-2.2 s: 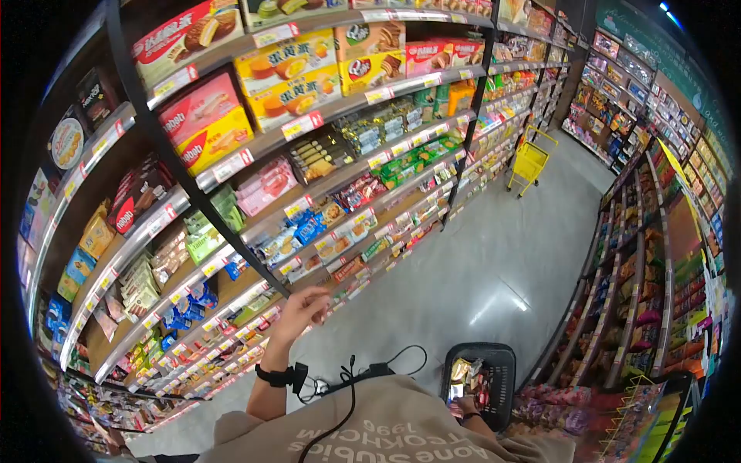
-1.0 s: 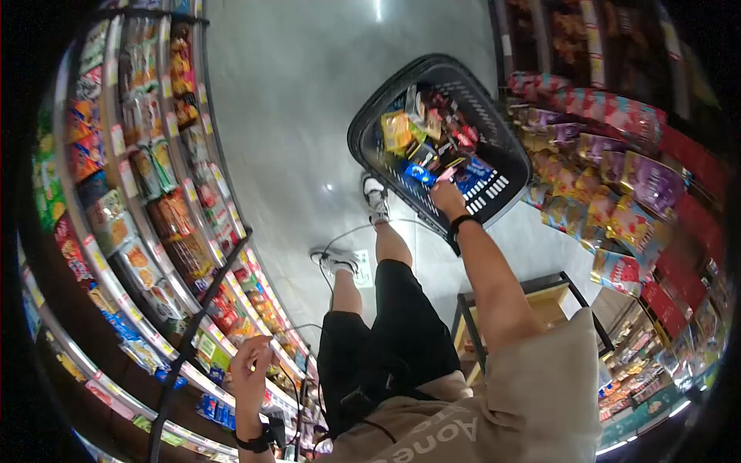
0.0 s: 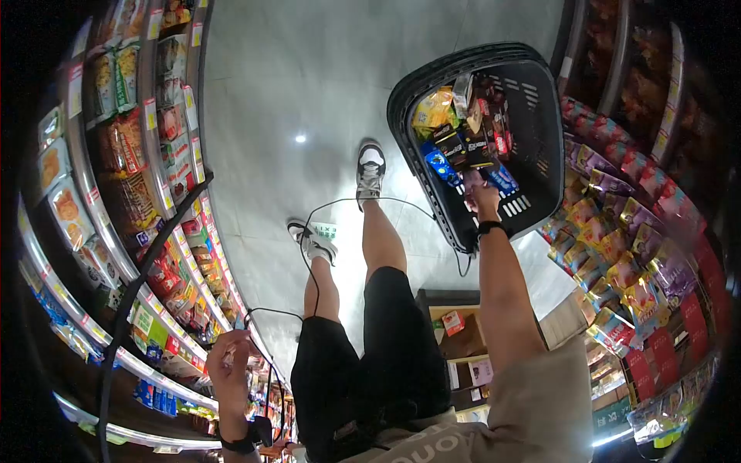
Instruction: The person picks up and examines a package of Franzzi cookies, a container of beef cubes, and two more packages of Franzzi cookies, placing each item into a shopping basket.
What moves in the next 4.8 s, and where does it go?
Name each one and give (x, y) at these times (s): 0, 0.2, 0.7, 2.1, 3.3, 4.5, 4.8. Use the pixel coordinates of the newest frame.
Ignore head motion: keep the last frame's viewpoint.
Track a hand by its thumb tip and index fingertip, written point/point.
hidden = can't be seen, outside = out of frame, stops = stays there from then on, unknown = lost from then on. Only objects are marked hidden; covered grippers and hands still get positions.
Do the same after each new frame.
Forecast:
pink Franzzi cookie package: (472, 185) (475, 197) (386, 346) outside hidden hidden hidden
left hand: (244, 345)/(246, 335) (239, 376)/(241, 366) outside outside unknown
right hand: (476, 179)/(471, 193) (481, 198)/(475, 211) (386, 341)/(382, 348) outside unknown

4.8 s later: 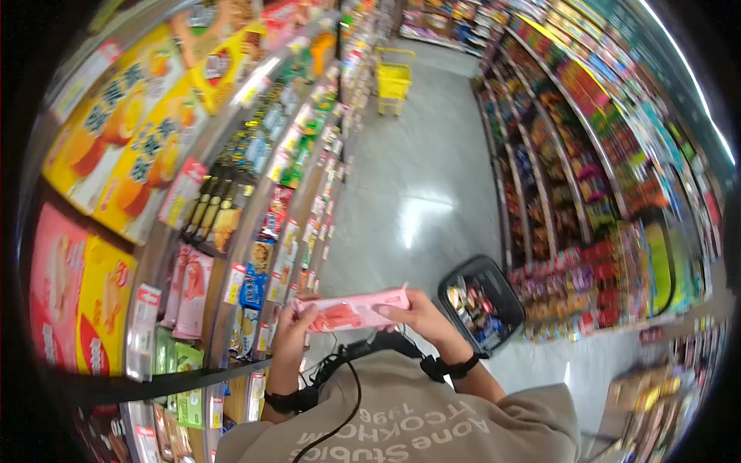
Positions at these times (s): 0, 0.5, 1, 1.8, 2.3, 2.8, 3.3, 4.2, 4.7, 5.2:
pink Franzzi cookie package: (352, 311) (340, 301) (362, 245) (373, 306) (362, 349) (357, 369) (371, 382) (319, 433) (347, 402) (351, 275)
black shopping basket: (480, 306) (480, 306) (480, 306) (479, 299) (452, 287) (427, 286) (432, 286) (428, 294) (388, 292) (388, 292)
left hand: (313, 307)/(316, 299) (298, 297)/(302, 290) (334, 241)/(329, 242) (358, 313)/(353, 316) (357, 366)/(355, 368) (356, 388)/(351, 388) (365, 402)/(359, 402) outside/(305, 460) (344, 429)/(329, 427) (344, 299)/(338, 301)
right hand: (381, 309)/(374, 305) (427, 287)/(419, 286) (449, 293)/(450, 299) (445, 285)/(451, 286) (428, 291)/(427, 288) (411, 297)/(408, 292) (396, 311)/(401, 310) (475, 317)/(459, 299) (424, 141)/(410, 129) (353, 190)/(344, 185)

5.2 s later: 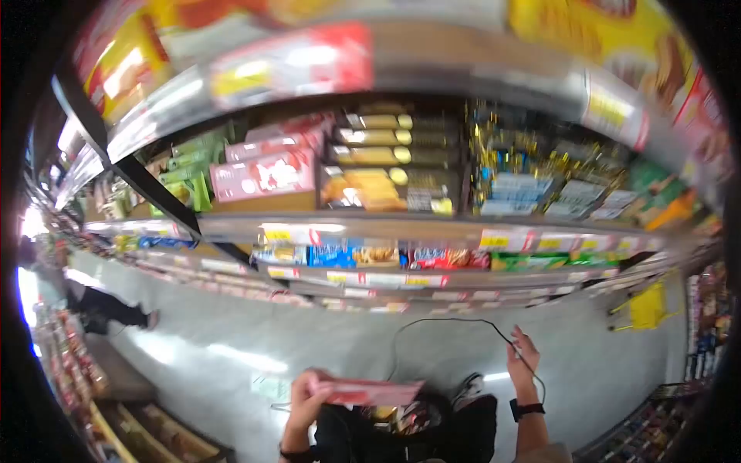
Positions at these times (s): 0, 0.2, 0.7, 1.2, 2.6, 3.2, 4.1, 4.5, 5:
pink Franzzi cookie package: (366, 392) (402, 386) (360, 371) (355, 364) (358, 322) (315, 303) (250, 152) (256, 161) (257, 164)
left hand: (328, 387)/(325, 379) (374, 382)/(373, 373) (335, 367)/(335, 360) (330, 363)/(328, 356) (325, 340)/(317, 325) (333, 351)/(322, 331) (210, 206)/(173, 184) (213, 209)/(188, 191) (214, 211)/(189, 196)
right hand: (509, 350)/(513, 337) (431, 388)/(438, 365) (389, 398)/(387, 385) (391, 389)/(387, 381) (385, 327)/(385, 310) (343, 358)/(339, 328) (277, 185)/(273, 168) (282, 195)/(278, 180) (281, 198)/(280, 181)

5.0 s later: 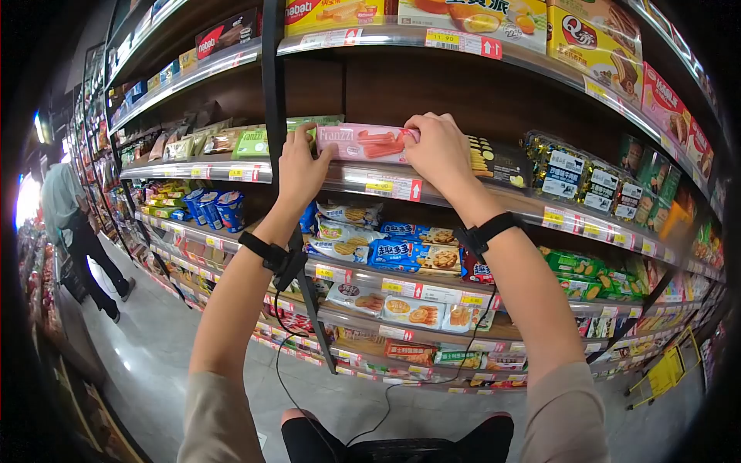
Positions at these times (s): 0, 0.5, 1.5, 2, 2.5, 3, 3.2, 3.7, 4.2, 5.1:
left hand: (331, 145)/(313, 126) (339, 222)/(330, 205) (325, 420)/(322, 420) (324, 419)/(321, 418) (320, 420)/(315, 422) (322, 415)/(320, 415) (321, 413)/(318, 413) (316, 444)/(314, 445) outside outside
right hand: (411, 137)/(411, 129) (406, 301)/(417, 301) (482, 419)/(483, 419) (475, 416)/(481, 417) (480, 416)/(484, 417) (469, 416)/(474, 418) (446, 420)/(451, 423) (427, 446)/(430, 448) outside outside

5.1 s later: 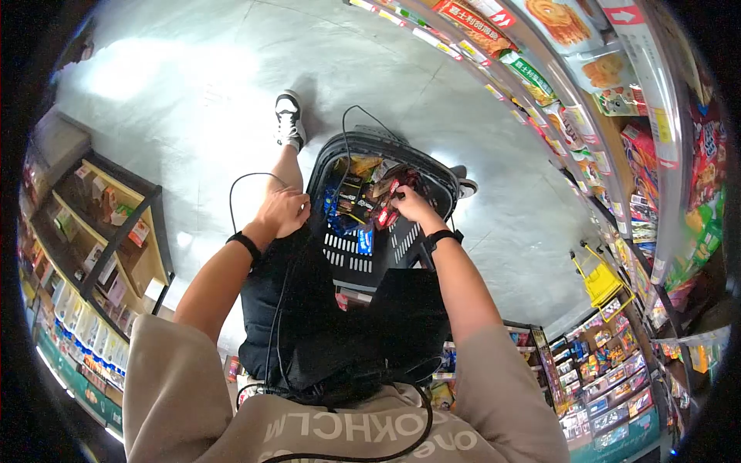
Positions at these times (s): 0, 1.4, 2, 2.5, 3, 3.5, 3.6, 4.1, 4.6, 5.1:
tan Franzzi cookie package: (383, 186) (399, 282) hidden hidden hidden hidden hidden (677, 192) (636, 210) (606, 192)
left hand: (307, 207)/(303, 206) (291, 104)/(298, 99) unknown
right hand: (391, 201)/(398, 189) (429, 312)/(428, 297) unknown

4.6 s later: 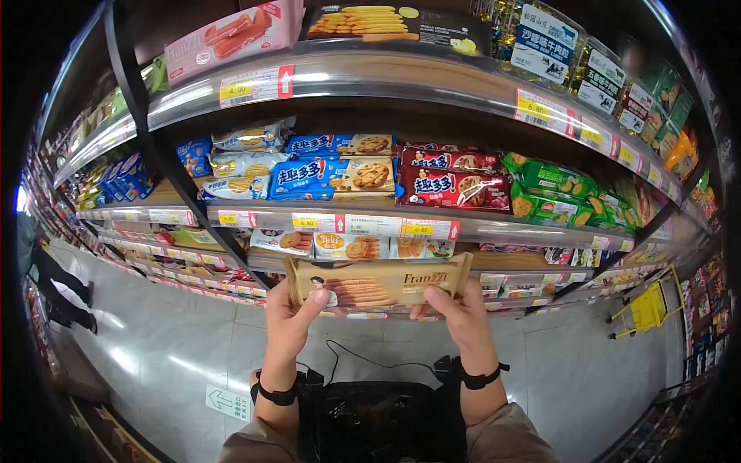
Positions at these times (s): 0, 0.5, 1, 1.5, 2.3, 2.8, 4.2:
tan Franzzi cookie package: (379, 285) (381, 298) (377, 309) (365, 301) (371, 300) (366, 321) (357, 302)
left hand: (323, 292)/(326, 282) (334, 306)/(335, 298) (340, 316)/(342, 311) (333, 307)/(335, 304) (337, 311)/(335, 303) (331, 327)/(327, 312) (310, 301)/(299, 280)
right hand: (427, 291)/(419, 282) (426, 302)/(418, 298) (417, 308)/(408, 305) (403, 301)/(395, 298) (405, 309)/(400, 299) (399, 318)/(396, 309) (404, 305)/(408, 275)

